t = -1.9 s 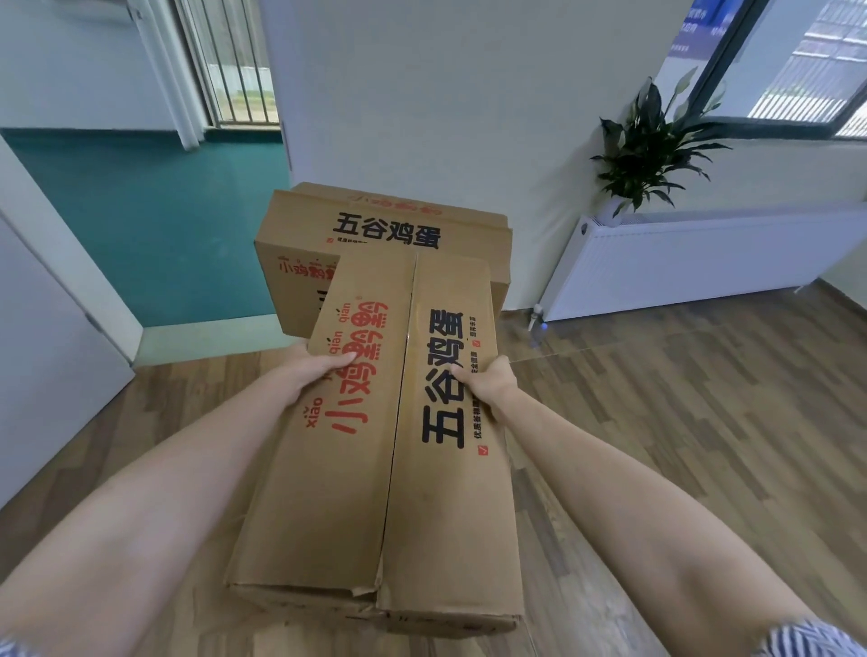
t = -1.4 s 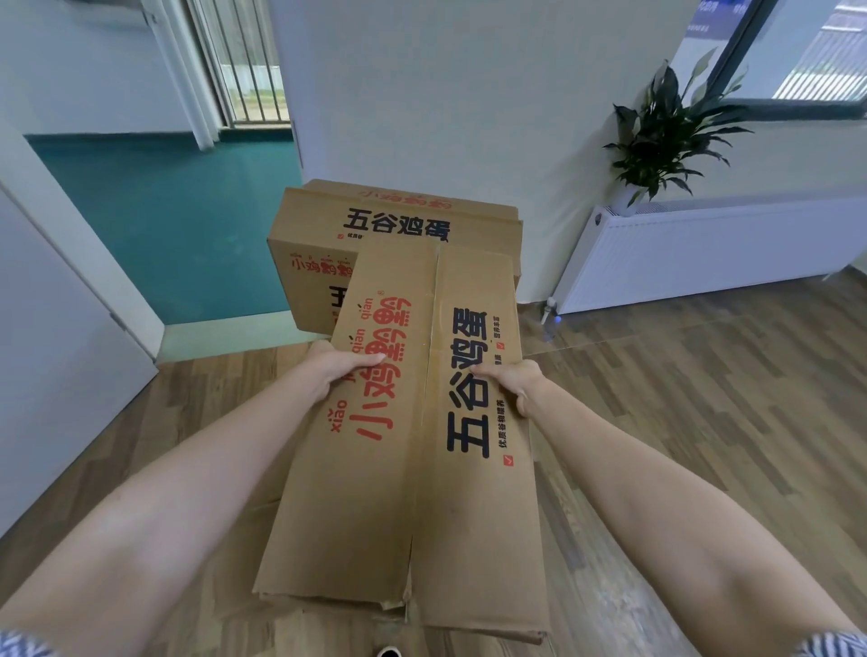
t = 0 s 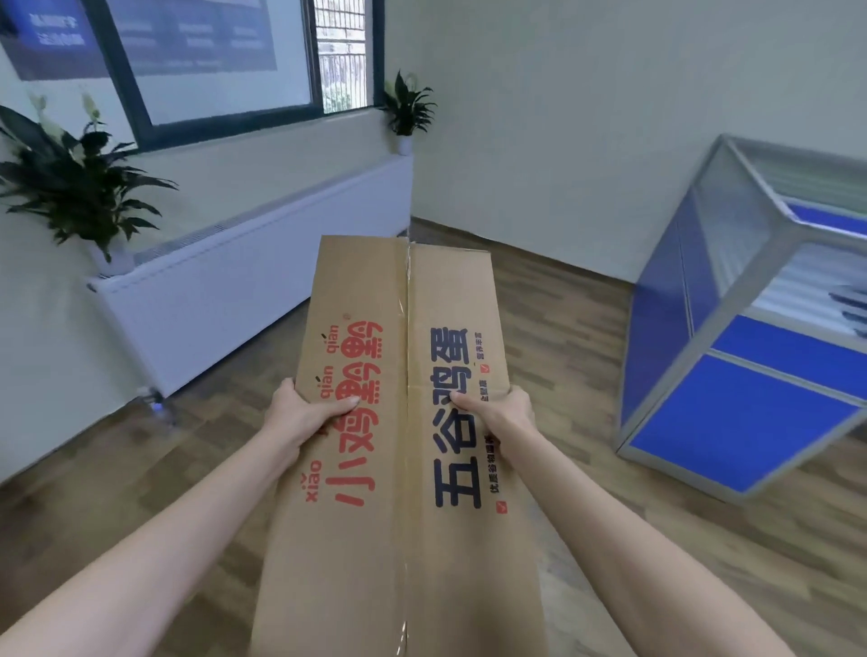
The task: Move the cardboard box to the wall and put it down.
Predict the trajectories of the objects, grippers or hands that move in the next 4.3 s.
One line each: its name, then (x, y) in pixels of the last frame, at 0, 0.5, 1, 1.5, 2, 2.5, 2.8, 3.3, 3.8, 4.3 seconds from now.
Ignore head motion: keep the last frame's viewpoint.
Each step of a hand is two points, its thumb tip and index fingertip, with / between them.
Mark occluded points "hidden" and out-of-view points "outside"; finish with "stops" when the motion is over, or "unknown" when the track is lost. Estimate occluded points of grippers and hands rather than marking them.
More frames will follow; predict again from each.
brown cardboard egg box: (404, 440) (505, 305) (531, 219) (514, 174) (516, 156) (499, 153) (485, 163) (464, 202) (456, 213) (451, 211)
left hand: (366, 400)/(321, 391) (487, 261)/(456, 260) (516, 193)/(492, 195) (503, 157)/(485, 160) (506, 142)/(489, 148) (488, 144)/(475, 153) (475, 159)/(466, 170) (456, 199)/(449, 208) (449, 209)/(443, 218) (443, 207)/(437, 214)
right hand: (447, 391)/(486, 396) (537, 274)/(560, 286) (553, 199)/(569, 210) (529, 164)/(541, 173) (525, 145)/(533, 152) (503, 143)/(507, 146) (486, 156)/(490, 160) (460, 194)/(462, 198) (451, 204)/(454, 206) (444, 202)/(447, 203)

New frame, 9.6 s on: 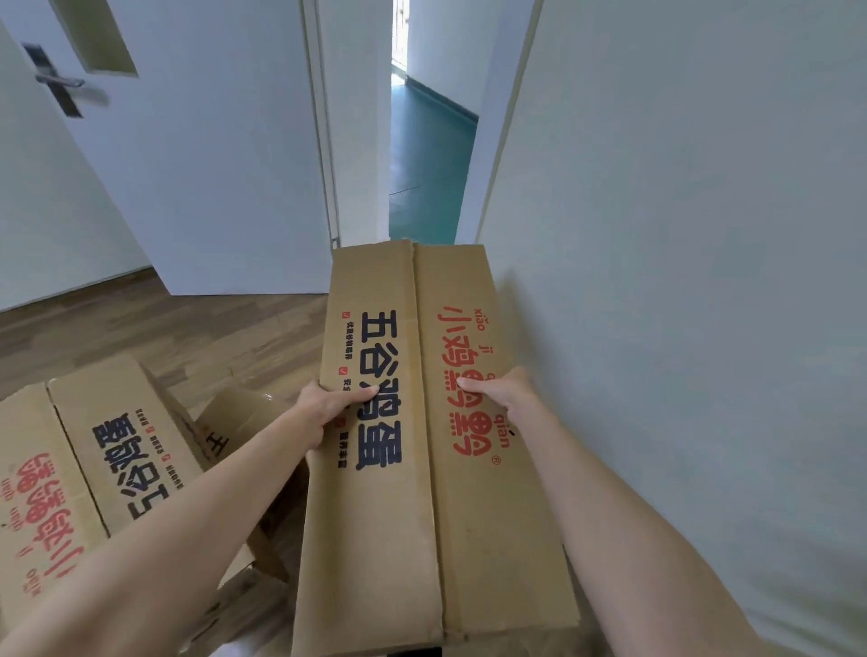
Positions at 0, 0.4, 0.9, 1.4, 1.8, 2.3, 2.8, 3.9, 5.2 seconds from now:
brown cardboard egg box: (427, 433) outside outside hidden hidden hidden hidden hidden hidden
left hand: (380, 392)/(347, 390) outside/(478, 588) unknown
right hand: (449, 385)/(479, 382) outside unknown

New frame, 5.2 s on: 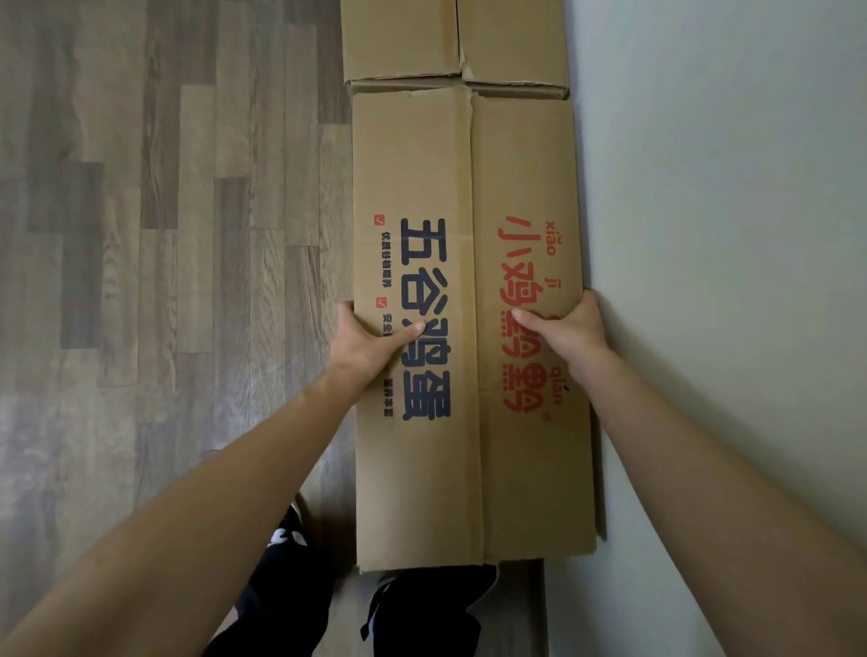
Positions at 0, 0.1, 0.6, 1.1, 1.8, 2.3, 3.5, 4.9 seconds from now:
brown cardboard egg box: (473, 325) (473, 324) (476, 356) stops
left hand: (423, 328)/(372, 309) (425, 327)/(372, 308) (338, 390)/(313, 366) unknown
right hand: (510, 309)/(568, 292) (510, 307)/(571, 296) (505, 362)/(522, 346) unknown

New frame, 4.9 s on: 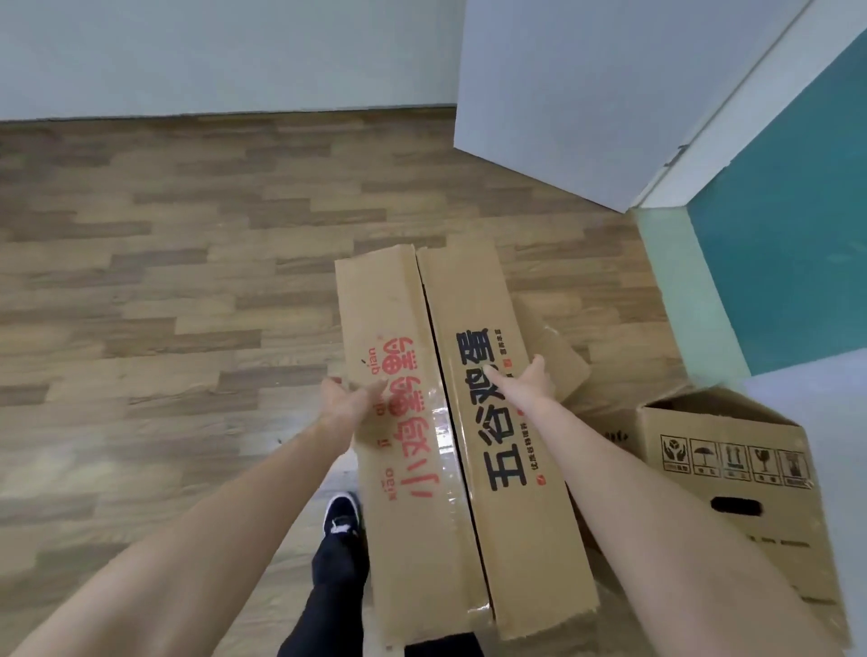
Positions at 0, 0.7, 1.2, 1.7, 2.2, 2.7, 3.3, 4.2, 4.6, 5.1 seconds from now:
brown cardboard egg box: (454, 433) (436, 422) (430, 486) outside hidden hidden hidden hidden hidden hidden
left hand: (388, 380)/(353, 384) (400, 373)/(371, 369) (394, 447)/(379, 430) outside unknown
right hand: (482, 368)/(536, 357) (473, 370)/(519, 375) (474, 463)/(521, 477) unknown

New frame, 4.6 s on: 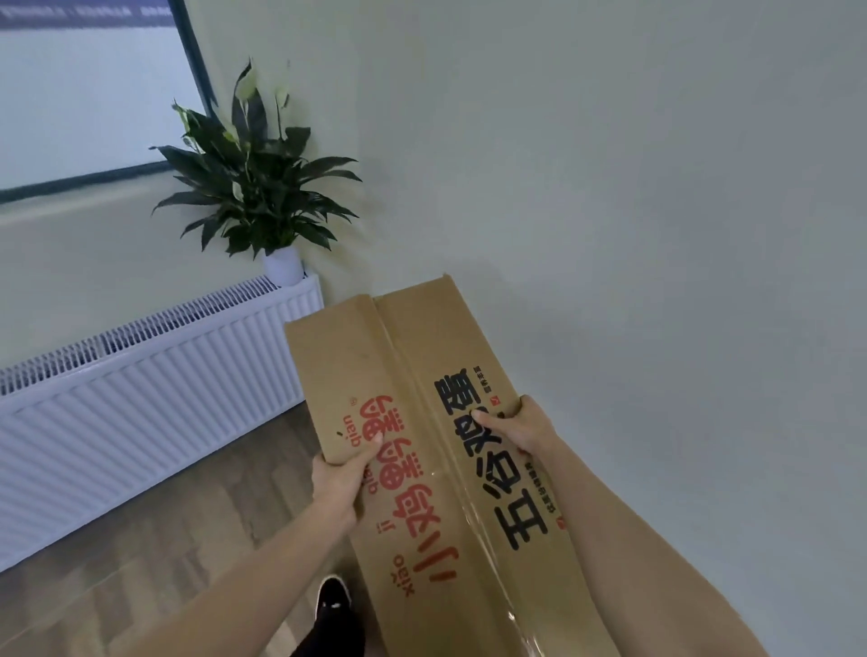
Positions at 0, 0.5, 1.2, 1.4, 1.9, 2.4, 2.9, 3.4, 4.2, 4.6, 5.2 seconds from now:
brown cardboard egg box: (444, 474) (400, 361) (405, 347) (401, 347) (404, 350) (397, 352) (397, 352) hidden hidden hidden hidden
left hand: (385, 436)/(349, 443) (360, 324)/(343, 354) (370, 318)/(352, 339) (371, 320)/(353, 340) (371, 318)/(348, 335) (334, 332)/(333, 334) outside unknown
right hand: (468, 413)/(500, 411) (410, 315)/(435, 318) (410, 305)/(431, 308) (410, 306)/(431, 305) (412, 312)/(424, 305) (388, 301)/(389, 301) outside unknown

